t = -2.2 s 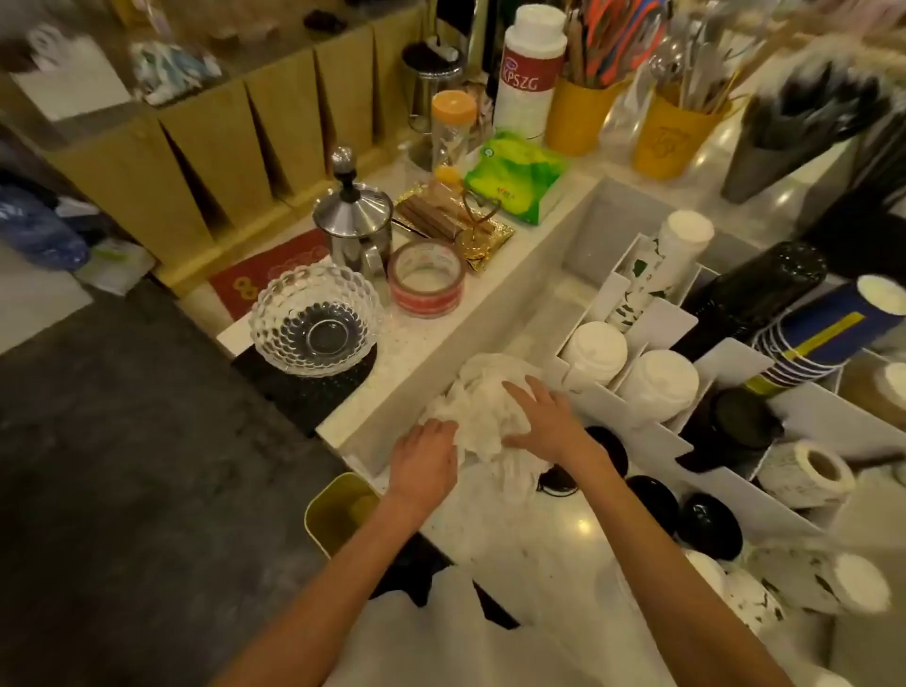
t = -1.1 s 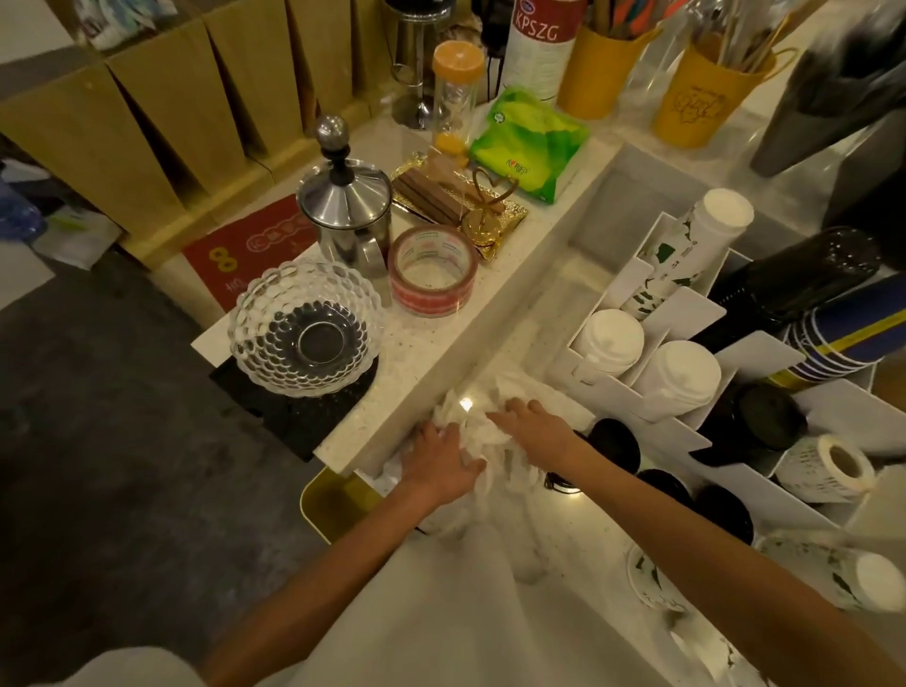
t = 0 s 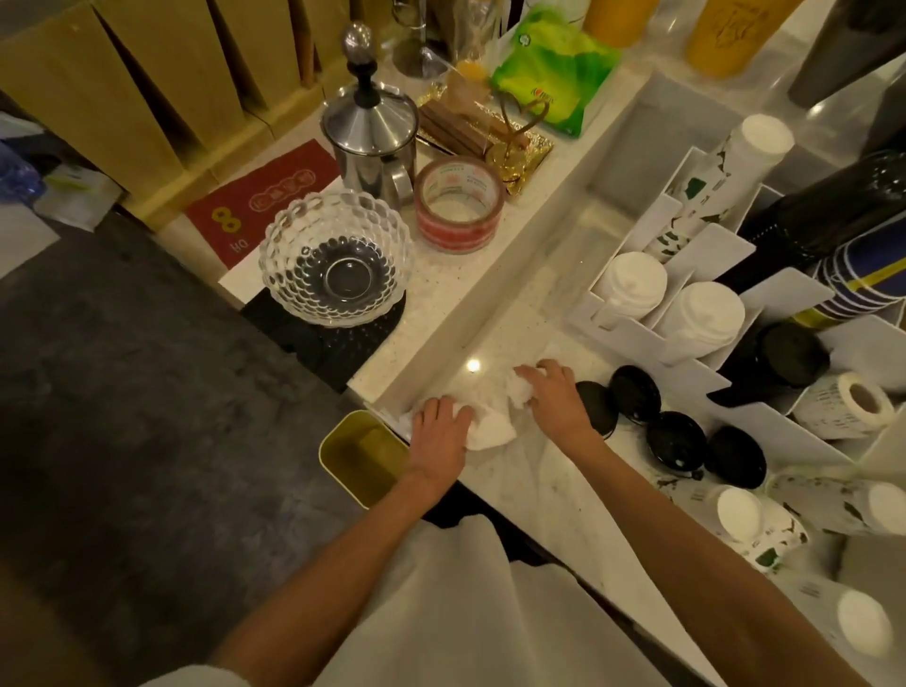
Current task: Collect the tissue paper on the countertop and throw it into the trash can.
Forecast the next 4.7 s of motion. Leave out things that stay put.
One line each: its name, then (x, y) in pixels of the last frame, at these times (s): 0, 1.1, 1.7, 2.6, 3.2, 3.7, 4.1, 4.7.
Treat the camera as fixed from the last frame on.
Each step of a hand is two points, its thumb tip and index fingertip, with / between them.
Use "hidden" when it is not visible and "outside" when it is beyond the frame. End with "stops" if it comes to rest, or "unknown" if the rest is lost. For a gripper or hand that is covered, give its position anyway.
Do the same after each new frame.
crumpled white tissue: (481, 426) (408, 567) (306, 533) (345, 489) (347, 444) (368, 441) (368, 451) (368, 451)
crumpled white tissue: (521, 388) (501, 657) (268, 567) (361, 468) (376, 469) (372, 477) (364, 484) (284, 506)
left hand: (452, 437)/(469, 411) (399, 566)/(407, 565) (232, 536)/(271, 534) (302, 475)/(303, 477) (347, 460)/(341, 451) (356, 475)/(358, 448) (353, 481)/(348, 448) (263, 526)/(274, 487)
right hand: (539, 398)/(520, 369) (490, 664)/(494, 637) (255, 561)/(256, 558) (365, 467)/(369, 468) (417, 473)/(418, 477) (369, 483)/(370, 470) (365, 484)/(372, 469) (340, 538)/(347, 521)

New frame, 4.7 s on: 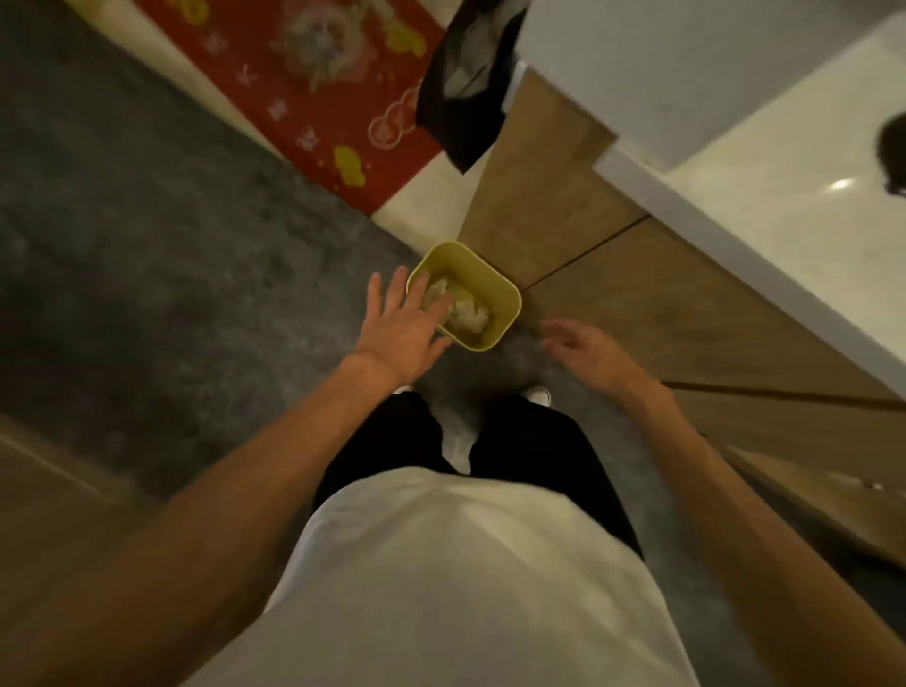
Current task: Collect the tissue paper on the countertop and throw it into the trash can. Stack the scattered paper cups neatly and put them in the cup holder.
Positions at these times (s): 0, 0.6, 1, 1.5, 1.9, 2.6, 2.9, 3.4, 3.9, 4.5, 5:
white paper cup with green leaf print: outside outside outside outside outside (884, 142) (842, 138) (802, 169) (823, 169) (818, 169) (803, 180)
left hand: (449, 338)/(446, 294) (747, 429)/(741, 369) outside outside outside (888, 195)/(854, 144) (846, 190)/(800, 135) (807, 216)/(786, 144) (849, 203)/(800, 137) (845, 202)/(798, 137) (825, 211)/(802, 131)
right hand: (545, 346)/(538, 331) (872, 521)/(867, 474) outside outside outside outside outside outside outside outside outside

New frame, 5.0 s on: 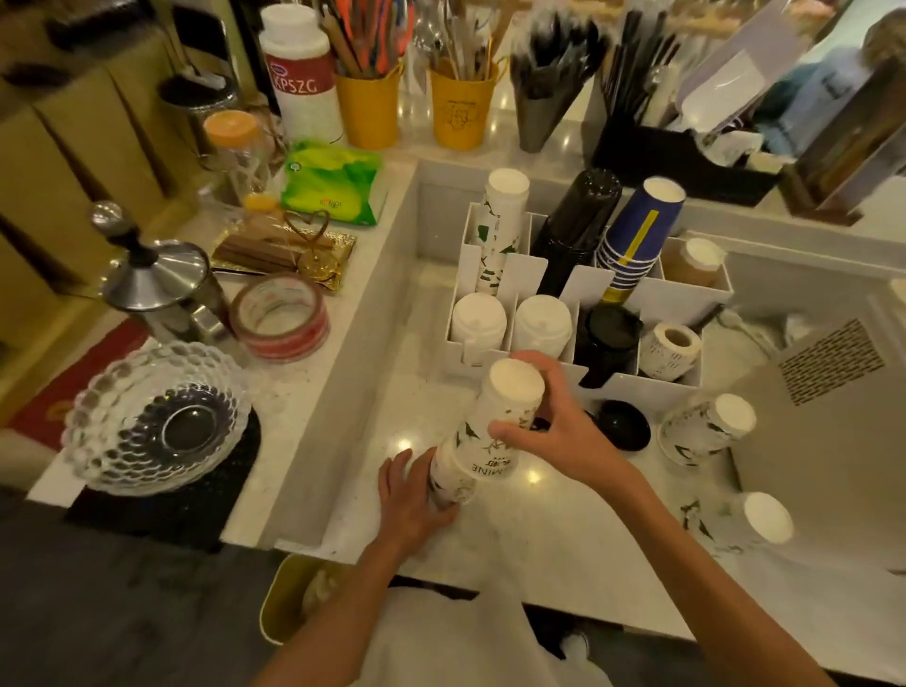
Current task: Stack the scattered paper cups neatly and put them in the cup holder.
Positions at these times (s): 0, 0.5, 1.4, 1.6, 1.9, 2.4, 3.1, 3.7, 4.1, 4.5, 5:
white paper cup with green leaf print: (498, 416) (456, 464) (454, 469) (455, 469) (457, 468) (453, 477) hidden hidden hidden hidden hidden
white paper cup with green leaf print: (738, 523) (738, 523) (738, 523) (714, 525) (631, 429) (496, 409) (454, 470) (462, 468) stops
white paper cup with green leaf print: (706, 429) (706, 429) (706, 429) (706, 429) (706, 429) (706, 429) (706, 429) (700, 426) (691, 435) (601, 458) (547, 435)
right hand: (492, 426)/(510, 360) (450, 488)/(449, 427) (704, 506)/(711, 449) (736, 548)/(718, 499) (653, 435)/(670, 385) (500, 413)/(495, 350) (456, 483)/(440, 428) (700, 429)/(726, 385) (688, 427)/(713, 391) (633, 457)/(636, 439) (577, 423)/(588, 387)

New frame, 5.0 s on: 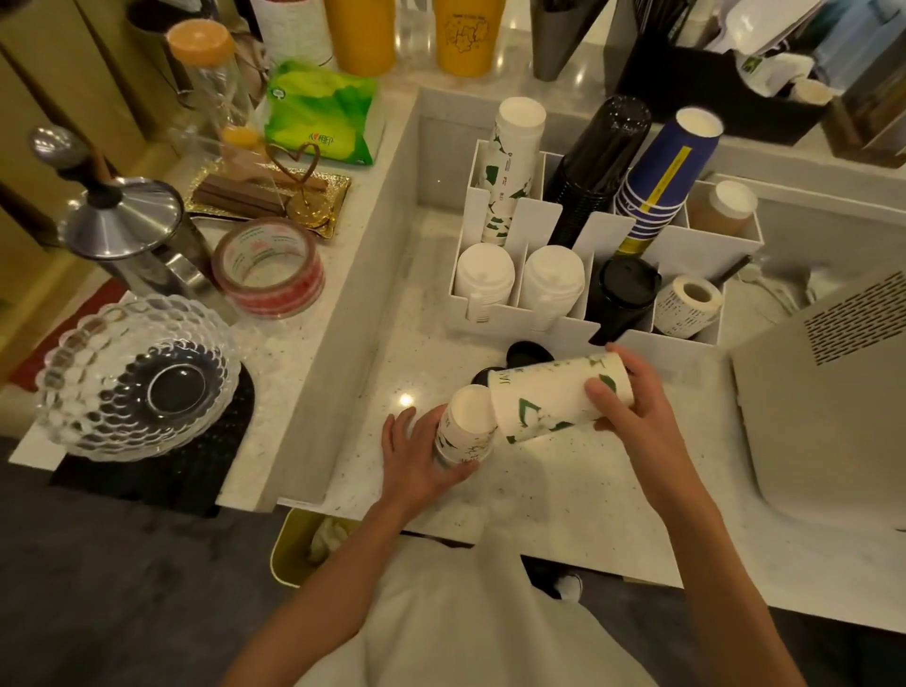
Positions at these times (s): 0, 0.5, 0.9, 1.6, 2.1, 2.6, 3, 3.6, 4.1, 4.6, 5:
white paper cup with green leaf print: (559, 395) (463, 419) (465, 419) (467, 418) (467, 420) (468, 417) (554, 308) outside (524, 93) (521, 111) (522, 113)
left hand: (477, 462)/(442, 409) (477, 464)/(439, 409) (474, 466)/(436, 412) (473, 463)/(435, 409) (471, 460)/(436, 406) (432, 468)/(438, 406) (462, 294)/(436, 272) (461, 263)/(459, 246) stops
right hand: (592, 383)/(604, 345) (443, 437)/(459, 374) (450, 435)/(468, 375) (457, 426)/(467, 369) (444, 452)/(470, 384) (444, 451)/(478, 391) (523, 335)/(550, 296) (577, 29)/(625, 0) (496, 131)/(543, 86) (501, 94)/(547, 26) (517, 81)/(520, 39)

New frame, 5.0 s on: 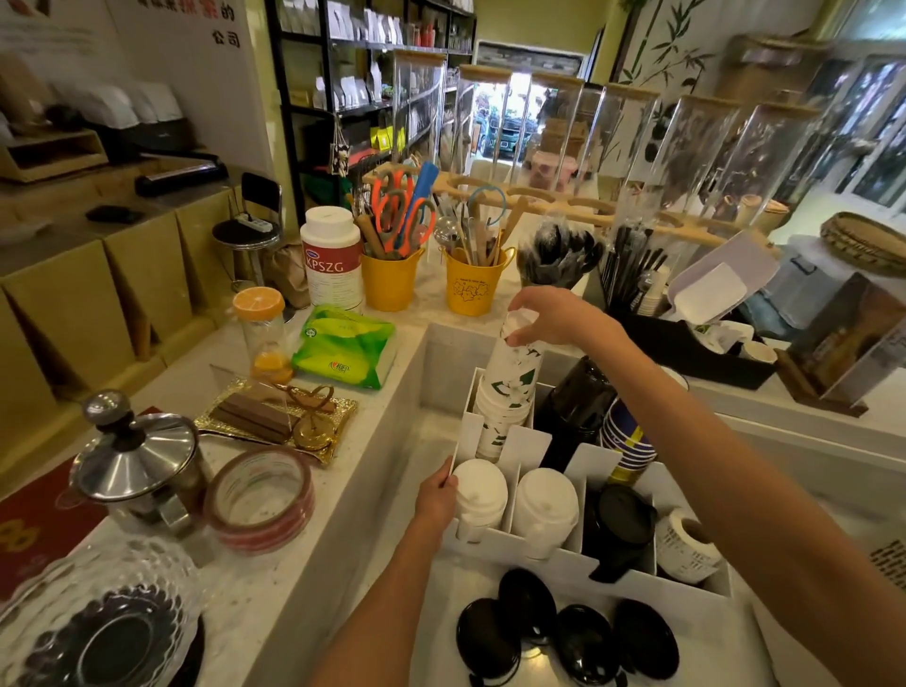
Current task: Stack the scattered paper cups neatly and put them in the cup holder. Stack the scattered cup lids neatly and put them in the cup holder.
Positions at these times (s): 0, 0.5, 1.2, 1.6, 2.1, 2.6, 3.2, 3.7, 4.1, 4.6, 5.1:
black plastic cup lid: (488, 639) (488, 639) (488, 639) (488, 639) (486, 634) (483, 656) outside (413, 667) hidden hidden hidden
black plastic cup lid: (527, 605) (527, 605) (527, 605) (527, 605) (527, 605) (527, 605) (527, 605) (507, 591) (441, 651) (448, 665) (442, 663)
left hand: (451, 480)/(452, 464) (451, 481)/(452, 463) (424, 514)/(433, 495) outside/(422, 679) (430, 662)/(434, 641) (426, 656)/(432, 653) (452, 646)/(459, 652) (422, 612)/(433, 602) (423, 600)/(456, 598) (427, 595)/(465, 608) (414, 595)/(459, 602)
right hand: (508, 340)/(510, 308) (507, 340)/(513, 305) (554, 435)/(542, 435) outside (462, 652)/(499, 622) (466, 679)/(490, 641) (472, 675)/(467, 655) (510, 593)/(512, 581) (474, 606)/(453, 606) (437, 662)/(446, 620) (434, 662)/(447, 611)

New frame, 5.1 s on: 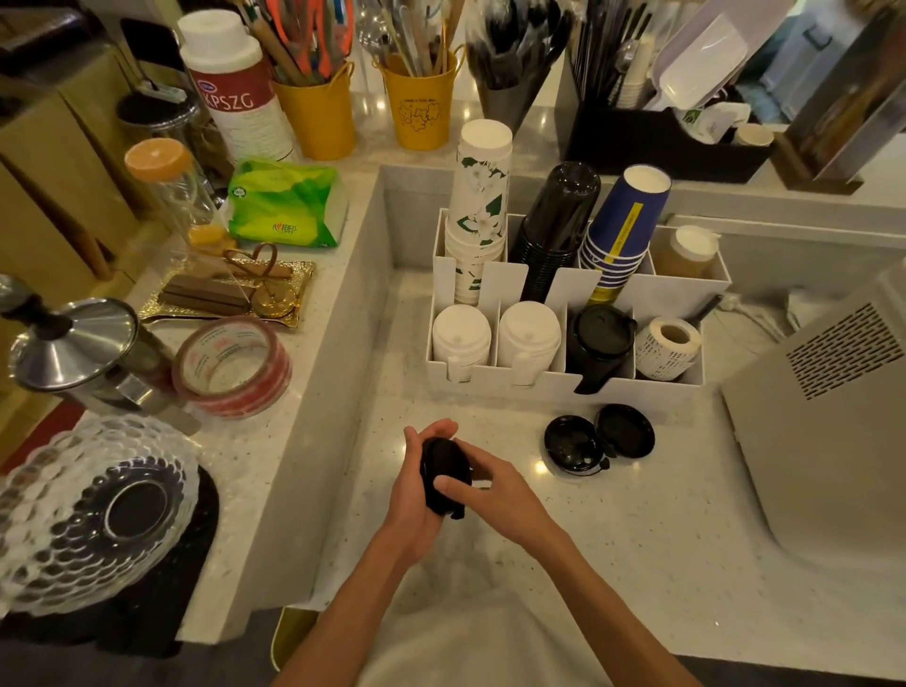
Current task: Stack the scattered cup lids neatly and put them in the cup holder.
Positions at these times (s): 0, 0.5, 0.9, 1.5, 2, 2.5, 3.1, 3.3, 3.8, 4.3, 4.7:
black plastic cup lid: (573, 443) (573, 443) (570, 437) (485, 470) (449, 477) (446, 481) (449, 489) (443, 482) (435, 471) hidden hidden
black plastic cup lid: (626, 431) (626, 431) (626, 431) (626, 431) (626, 431) (626, 431) (626, 431) (600, 422) (508, 429) (460, 464) (453, 470)
left hand: (411, 428)/(455, 428) (441, 439)/(456, 444) (436, 442)/(448, 444) (445, 442)/(470, 450) (424, 430)/(460, 432) (426, 429)/(460, 435) (452, 442)/(460, 439) (449, 440)/(455, 445) (423, 430)/(437, 431) (431, 423)/(465, 427) (428, 424)/(464, 439)
right hand: (436, 474)/(444, 436) (457, 453)/(450, 454) (541, 469)/(558, 412) (485, 432)/(478, 428) (438, 464)/(442, 432) (435, 477)/(439, 441) (483, 452)/(489, 435) (572, 420)/(608, 418) (541, 425)/(524, 401) (465, 442)/(468, 441) (465, 443)/(471, 449)

